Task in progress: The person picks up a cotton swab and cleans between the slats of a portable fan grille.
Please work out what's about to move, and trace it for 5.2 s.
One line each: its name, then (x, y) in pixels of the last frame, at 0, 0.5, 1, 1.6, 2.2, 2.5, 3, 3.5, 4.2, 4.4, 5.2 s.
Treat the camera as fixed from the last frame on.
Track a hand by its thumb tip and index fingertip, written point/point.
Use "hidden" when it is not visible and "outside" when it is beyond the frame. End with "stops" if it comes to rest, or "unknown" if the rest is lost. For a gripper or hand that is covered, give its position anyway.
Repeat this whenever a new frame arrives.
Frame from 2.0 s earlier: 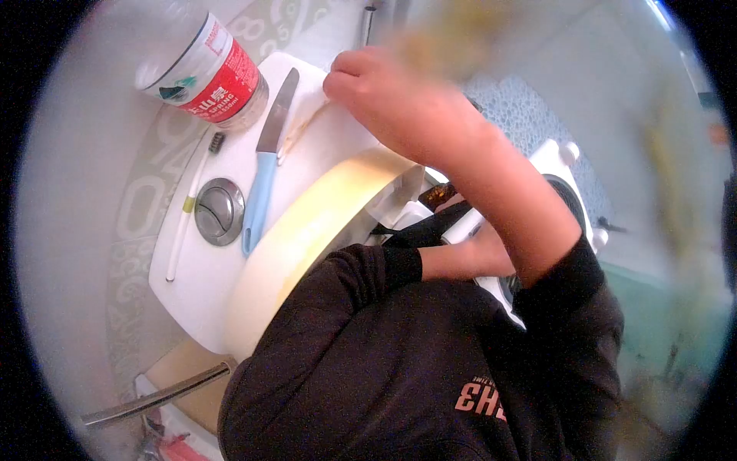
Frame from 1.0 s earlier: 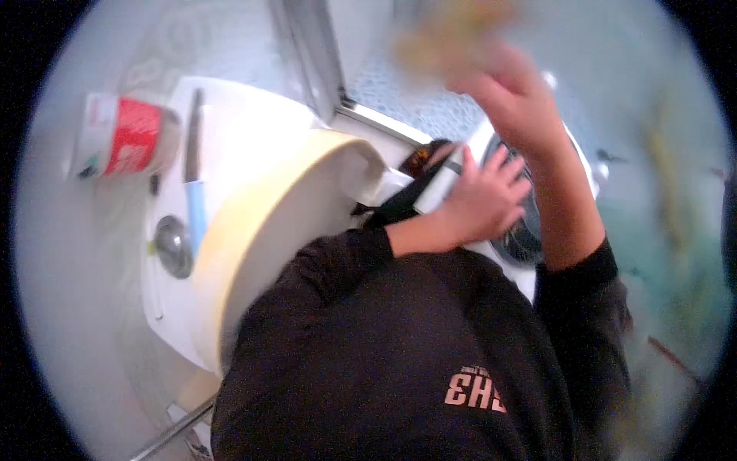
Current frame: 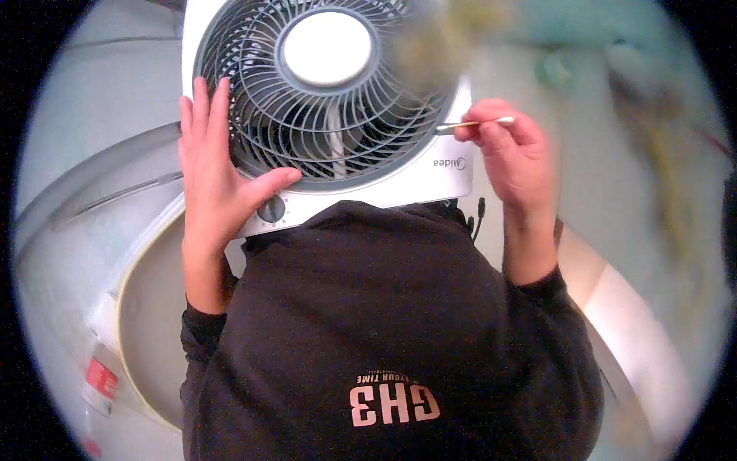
cotton swab: (474, 123) (468, 128) (477, 106) (451, 115) (450, 114) (452, 121) (406, 144) (446, 110) (441, 32) (442, 40) (438, 52)
white portable fan with grey grille: (327, 76) (331, 75) (331, 70) (330, 76) (329, 75) (329, 74) (330, 72) (330, 69) (320, 72) (314, 80) (315, 85)
left hand: (290, 169)/(225, 78) (297, 170)/(226, 75) (310, 158)/(239, 59) (317, 165)/(258, 60) stops
right hand: (482, 123)/(470, 112) (473, 129)/(467, 123) (478, 105)/(474, 103) (449, 117)/(451, 115) (452, 112)/(449, 114) (455, 117)/(454, 120) (402, 148)/(412, 146) (450, 105)/(450, 107) (438, 34)/(439, 36) (439, 37)/(437, 32) (432, 53)/(433, 50)

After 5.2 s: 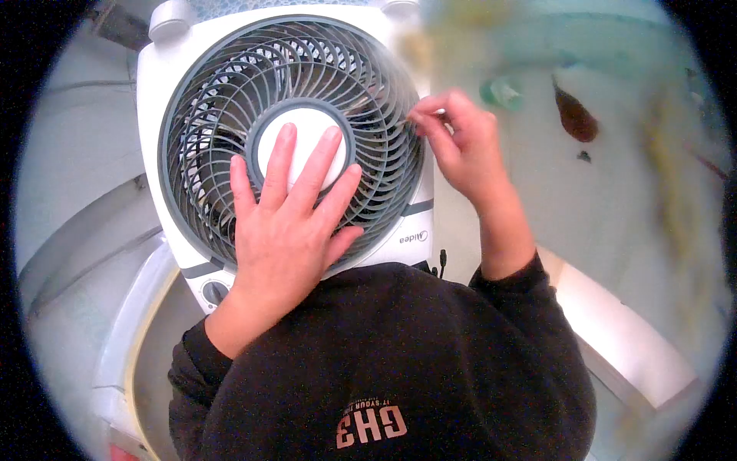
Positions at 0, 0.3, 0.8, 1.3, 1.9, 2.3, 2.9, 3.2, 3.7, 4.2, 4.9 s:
cotton swab: (424, 115) (424, 117) (418, 119) (415, 124) (428, 118) (439, 109) (418, 119) (403, 123) (406, 123) (423, 136) (425, 128)
right hand: (418, 116)/(419, 113) (422, 118)/(422, 115) (413, 119)/(418, 116) (418, 121)/(417, 117) (426, 119)/(426, 116) (434, 108)/(435, 110) (415, 117)/(419, 118) (401, 129)/(397, 120) (400, 123)/(406, 121) (416, 136)/(421, 133) (426, 127)/(426, 122)

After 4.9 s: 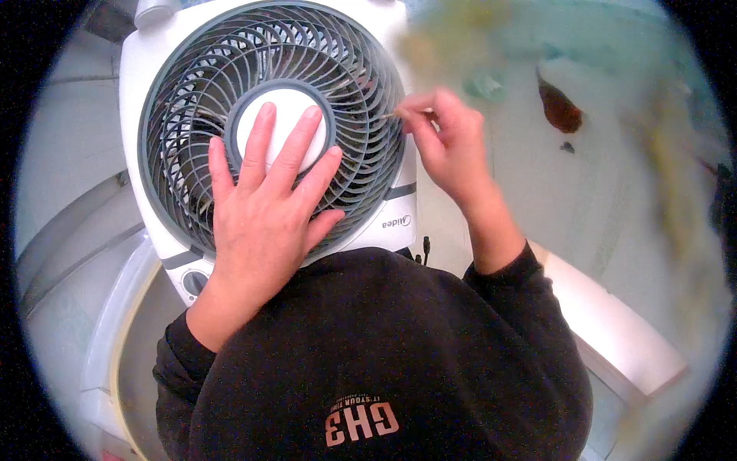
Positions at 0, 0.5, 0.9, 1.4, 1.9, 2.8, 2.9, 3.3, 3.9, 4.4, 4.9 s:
cotton swab: (405, 113) (405, 119) (420, 89) (399, 83) (397, 88) (385, 74) (385, 76) (383, 52) (374, 65) (369, 74) (365, 57)
right hand: (406, 111)/(406, 107) (398, 119)/(405, 119) (414, 87)/(418, 89) (397, 79)/(405, 77) (392, 84)/(398, 84) (385, 74)/(396, 72) (384, 72)/(396, 71) (387, 51)/(395, 47) (376, 62)/(383, 55) (373, 62)/(382, 57) (364, 50)/(375, 41)

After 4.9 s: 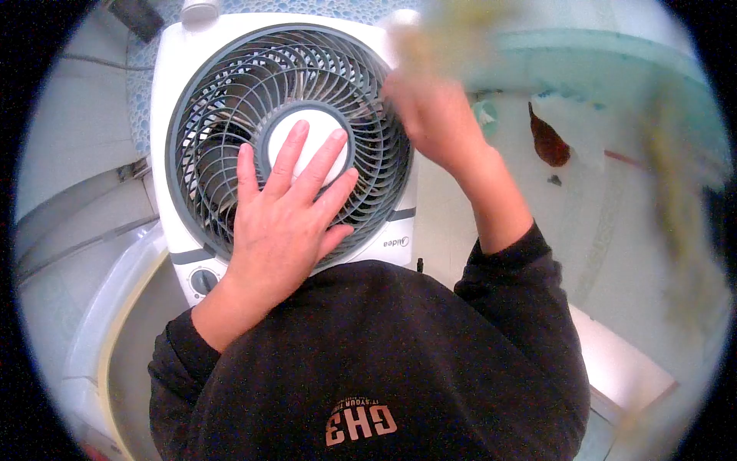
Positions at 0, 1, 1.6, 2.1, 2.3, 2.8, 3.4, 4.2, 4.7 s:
cotton swab: (387, 96) (382, 101) (387, 83) (374, 94) (374, 82) (374, 79) (372, 71) (399, 80) (365, 74)
right hand: (387, 89)/(396, 83) (387, 92)/(395, 84) (390, 77)/(396, 73) (377, 88)/(387, 81) (380, 76)/(386, 70) (379, 79)/(385, 72) (383, 66)/(388, 62) (403, 74)/(407, 68) (375, 73)/(374, 66)

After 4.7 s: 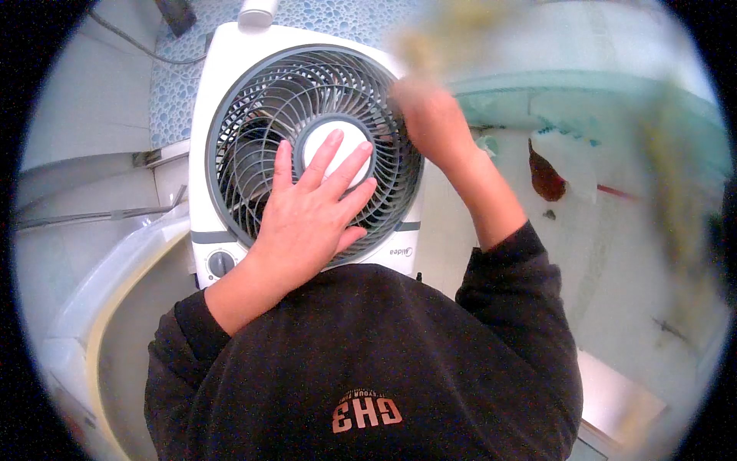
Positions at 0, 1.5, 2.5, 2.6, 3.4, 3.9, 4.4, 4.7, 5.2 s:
cotton swab: (393, 98) (386, 95) (383, 87) (383, 85) (375, 92) (371, 87) (381, 88) (382, 83) (375, 85)
right hand: (401, 98)/(401, 92) (396, 93)/(395, 88) (393, 79)/(398, 75) (392, 80)/(396, 78) (395, 92)/(392, 90) (391, 84)/(389, 82) (400, 88)/(394, 86) (399, 86)/(391, 85) (392, 88)/(386, 88)

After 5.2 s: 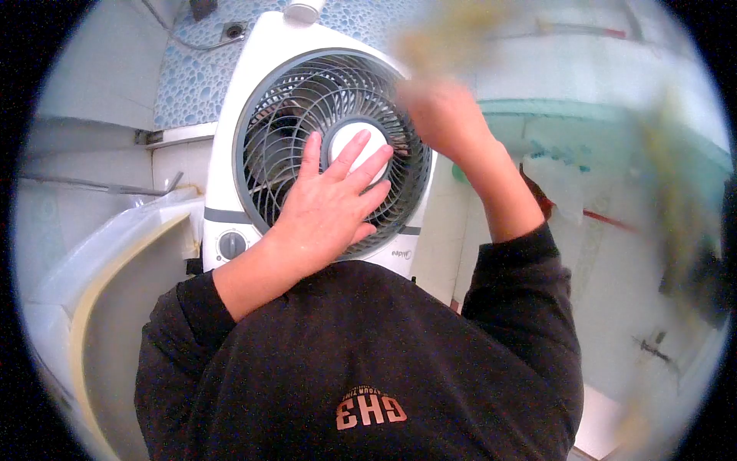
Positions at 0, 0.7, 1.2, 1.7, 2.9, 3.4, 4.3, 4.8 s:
cotton swab: (400, 96) (391, 90) (391, 89) (402, 101) (402, 103) (395, 107) (382, 110) (391, 106)
right hand: (415, 101)/(408, 100) (409, 90)/(404, 88) (412, 94)/(406, 93) (419, 101)/(413, 100) (411, 106)/(412, 106) (409, 116)/(408, 115) (394, 110)/(394, 109) (402, 107)/(400, 105)

